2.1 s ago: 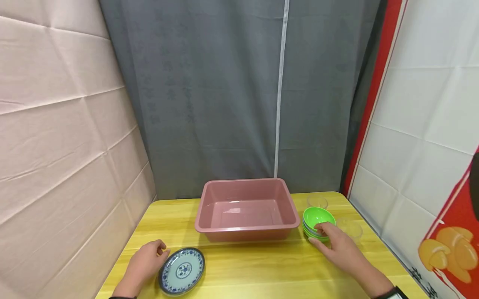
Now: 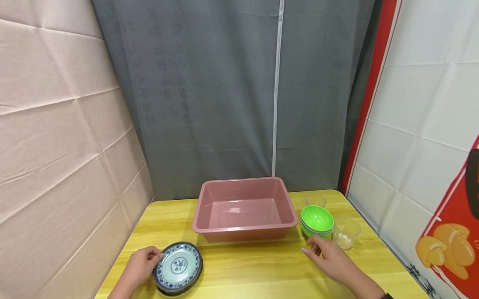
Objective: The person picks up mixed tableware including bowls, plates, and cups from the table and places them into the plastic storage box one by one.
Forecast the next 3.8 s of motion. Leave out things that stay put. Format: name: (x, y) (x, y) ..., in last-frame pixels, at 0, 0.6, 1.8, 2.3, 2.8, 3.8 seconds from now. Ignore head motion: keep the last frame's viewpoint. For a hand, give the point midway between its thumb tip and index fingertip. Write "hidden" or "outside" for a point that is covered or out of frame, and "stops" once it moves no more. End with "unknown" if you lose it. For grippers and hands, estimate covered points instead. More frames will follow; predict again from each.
blue and white patterned plate: (179, 266) (192, 261) (236, 251) (244, 250) (246, 245) (240, 193)
left hand: (159, 259) (174, 253) (217, 242) (225, 244) (221, 238) (181, 243)
right hand: (305, 251) (299, 252) (262, 248) (262, 247) (263, 242) (253, 192)

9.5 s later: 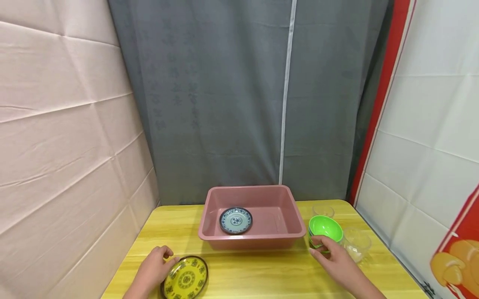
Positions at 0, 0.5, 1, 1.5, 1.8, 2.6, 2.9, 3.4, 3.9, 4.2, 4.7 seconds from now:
yellow patterned plate: (186, 279) (186, 279) (185, 278) (182, 273) (182, 269) (207, 269) (221, 267) (240, 269) (247, 268) (249, 268) (252, 267)
left hand: (174, 261) (170, 273) (168, 272) (164, 266) (164, 263) (189, 259) (203, 259) (220, 261) (228, 261) (229, 260) (216, 258)
right hand: (310, 247) (311, 252) (312, 256) (312, 257) (311, 257) (297, 259) (284, 266) (269, 269) (267, 268) (268, 270) (271, 269)

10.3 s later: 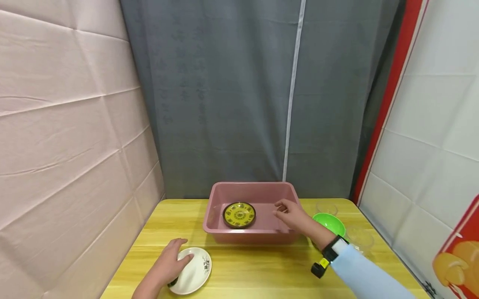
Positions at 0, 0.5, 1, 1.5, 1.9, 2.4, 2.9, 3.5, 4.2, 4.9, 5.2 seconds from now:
white plate with black patch: (190, 271) (190, 271) (190, 271) (190, 271) (189, 270) (194, 268) (208, 262) (229, 259) (245, 260) (251, 260) (253, 258)
left hand: (188, 250) (188, 250) (187, 249) (172, 259) (172, 268) (177, 263) (191, 257) (212, 254) (227, 254) (233, 252) (228, 250)
right hand: (274, 212) (304, 227) (311, 240) (311, 246) (309, 250) (308, 253) (303, 255) (278, 255) (267, 257) (269, 258) (272, 255)

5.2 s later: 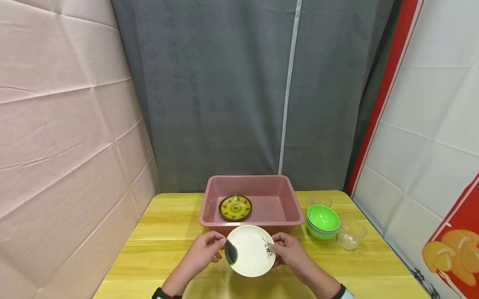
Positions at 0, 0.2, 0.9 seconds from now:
white plate with black patch: (250, 251) (254, 247) (261, 220)
left hand: (225, 244) (217, 249) (192, 238)
right hand: (268, 247) (271, 244) (279, 219)

